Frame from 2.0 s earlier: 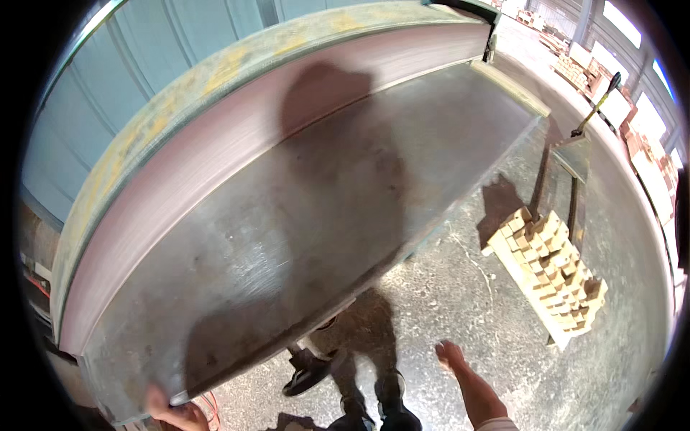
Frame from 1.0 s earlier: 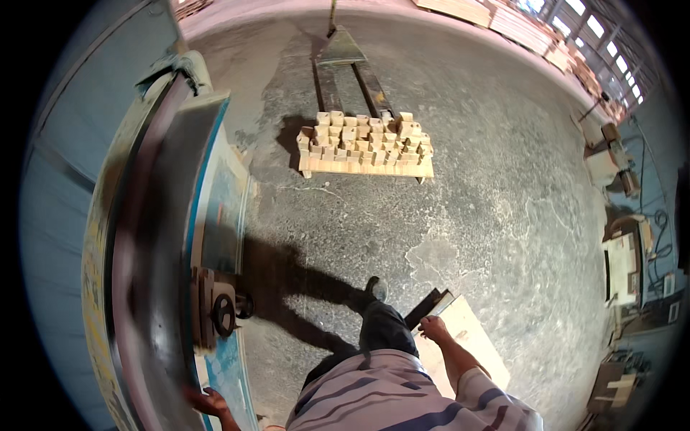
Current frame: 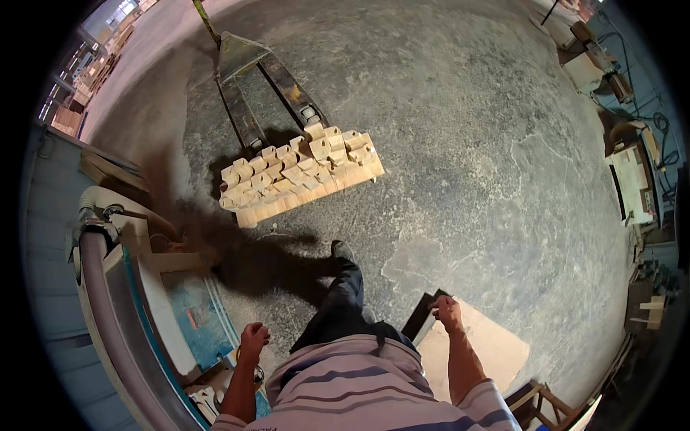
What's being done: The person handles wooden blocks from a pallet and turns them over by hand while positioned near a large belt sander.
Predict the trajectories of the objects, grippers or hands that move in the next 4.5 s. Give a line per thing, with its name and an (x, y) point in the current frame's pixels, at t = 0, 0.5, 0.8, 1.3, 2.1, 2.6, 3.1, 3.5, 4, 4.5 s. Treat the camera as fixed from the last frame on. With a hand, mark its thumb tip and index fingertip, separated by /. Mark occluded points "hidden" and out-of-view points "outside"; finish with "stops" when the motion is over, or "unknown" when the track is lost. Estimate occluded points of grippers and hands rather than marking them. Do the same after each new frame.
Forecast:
curved wooden block with slot: (355, 143) (355, 143) (355, 143) (355, 143) (372, 150) (309, 150) (260, 182) (260, 178) (254, 179) (257, 166)
left hand: (264, 326)/(261, 323) (272, 218)/(270, 220) (298, 211)/(293, 217) (349, 204)/(347, 208) (353, 174)/(346, 180) (323, 161)/(300, 163) (253, 186)/(245, 173) (255, 185)/(248, 166) (251, 185)/(243, 164) (256, 170)/(245, 154)
right hand: (441, 298)/(436, 302) (440, 220)/(435, 226) (403, 181)/(403, 188) (367, 161)/(377, 159) (371, 159)/(379, 160) (314, 166)/(324, 157) (348, 196)/(351, 199) (377, 175)/(387, 176) (359, 168)/(375, 155) (362, 168)/(373, 154)

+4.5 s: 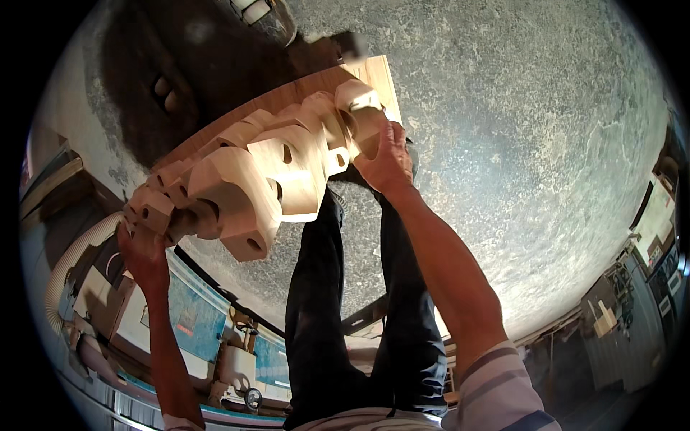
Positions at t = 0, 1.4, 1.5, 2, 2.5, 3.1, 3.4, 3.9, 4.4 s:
curved wooden block with slot: (361, 116) (192, 210) (191, 207) (183, 218) (180, 222) (183, 220) (186, 221) (194, 202) hidden
wooden block with yellow tape and paper tag: (371, 112) (371, 112) (371, 112) (371, 112) (363, 110) (358, 111) (359, 109) (445, 129) hidden
left hand: (156, 235)/(125, 219) (211, 222)/(172, 202) (210, 213)/(167, 198) (206, 217)/(158, 206) (204, 222)/(155, 213) (210, 219)/(161, 213) (215, 218)/(162, 211) (210, 217)/(172, 199) unknown
right hand: (361, 156)/(387, 116) (393, 216)/(400, 206) (399, 191)/(402, 186) (372, 143)/(394, 139) (357, 123)/(390, 134) (366, 116)/(396, 85) (358, 117)/(360, 82) (460, 115)/(475, 105) unknown

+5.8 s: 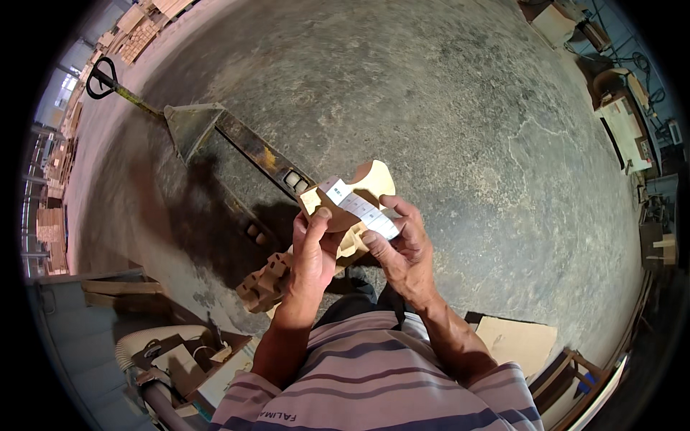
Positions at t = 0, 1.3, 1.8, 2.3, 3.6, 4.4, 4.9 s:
wooden block with yellow tape and paper tag: (347, 197) (330, 200) (324, 201) (326, 207) (341, 240) (336, 274) (291, 306)
left hand: (324, 210)/(332, 197) (295, 217)/(307, 196) (290, 219)/(304, 199) (297, 230)/(302, 194) (314, 281)/(305, 213) (345, 273)/(327, 261) (294, 310)/(292, 306)
right hand: (366, 236)/(378, 230) (392, 255)/(392, 228) (391, 252)/(387, 229) (379, 265)/(373, 248) (385, 241)/(385, 214) (373, 268)/(380, 252) (319, 295)/(326, 274)

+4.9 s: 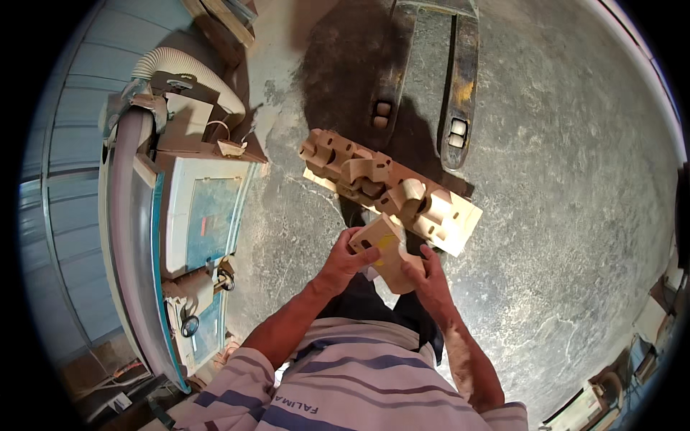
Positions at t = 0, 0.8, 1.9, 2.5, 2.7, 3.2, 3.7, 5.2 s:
wooden block with yellow tape and paper tag: (386, 252) (321, 154) (308, 154) stops
left hand: (375, 248)/(366, 231) (310, 153)/(304, 155) (332, 191)/(326, 181) (406, 229)/(403, 210) (425, 225)/(419, 199) (399, 212)/(393, 187) (396, 201)/(388, 180) (427, 248)/(433, 226)
right hand: (405, 265)/(420, 249) (342, 293)/(348, 294) (369, 295)/(368, 295) (395, 312)/(391, 310) (402, 318)/(397, 317) (398, 314)/(394, 314) (395, 306)/(391, 307) (387, 309)/(383, 308)

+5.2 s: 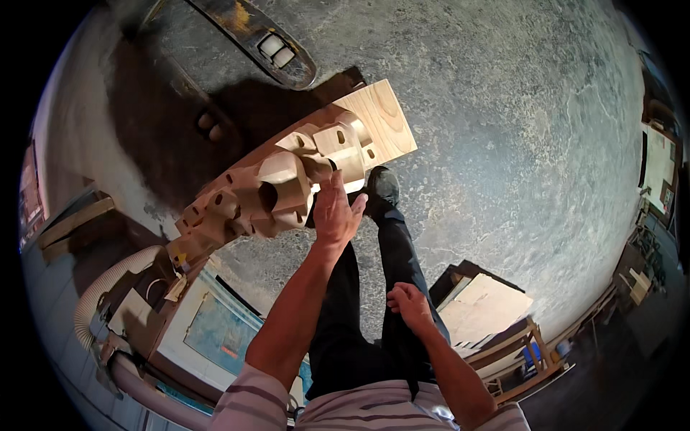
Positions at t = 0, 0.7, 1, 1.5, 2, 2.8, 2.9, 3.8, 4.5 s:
curved wooden block with slot: (320, 172) (335, 172) (334, 166) (341, 163) (429, 283) outside outside outside outside
left hand: (363, 197)/(340, 171) (362, 177)/(323, 158) (363, 175)/(325, 154) (358, 172)/(324, 151) (392, 323)/(375, 244) outside/(247, 406) outside/(240, 423) outside outside
right hand: (396, 290)/(394, 286) (403, 289)/(400, 287) (404, 285)/(401, 281) (407, 284)/(403, 281) (476, 242)/(437, 198) outside/(207, 401) outside/(226, 422) outside outside

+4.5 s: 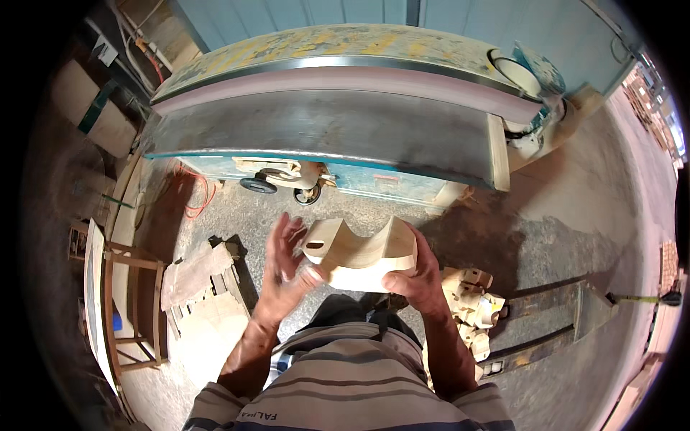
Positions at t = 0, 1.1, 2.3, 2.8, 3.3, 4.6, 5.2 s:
curved wooden block with slot: (359, 255) (311, 152) (380, 126) (382, 121) (388, 118) (394, 115) (398, 116)
left hand: (330, 284)/(293, 218) (285, 169)/(289, 145) (372, 154)/(349, 121) (372, 141)/(356, 116) (373, 133)/(357, 108) (381, 132)/(361, 109) (383, 139)/(366, 118)
right hand: (383, 279)/(394, 222) (341, 149)/(354, 133) (394, 112)/(409, 120) (395, 118)/(410, 122) (396, 118)/(412, 129) (405, 114)/(418, 125) (412, 110)/(420, 118)

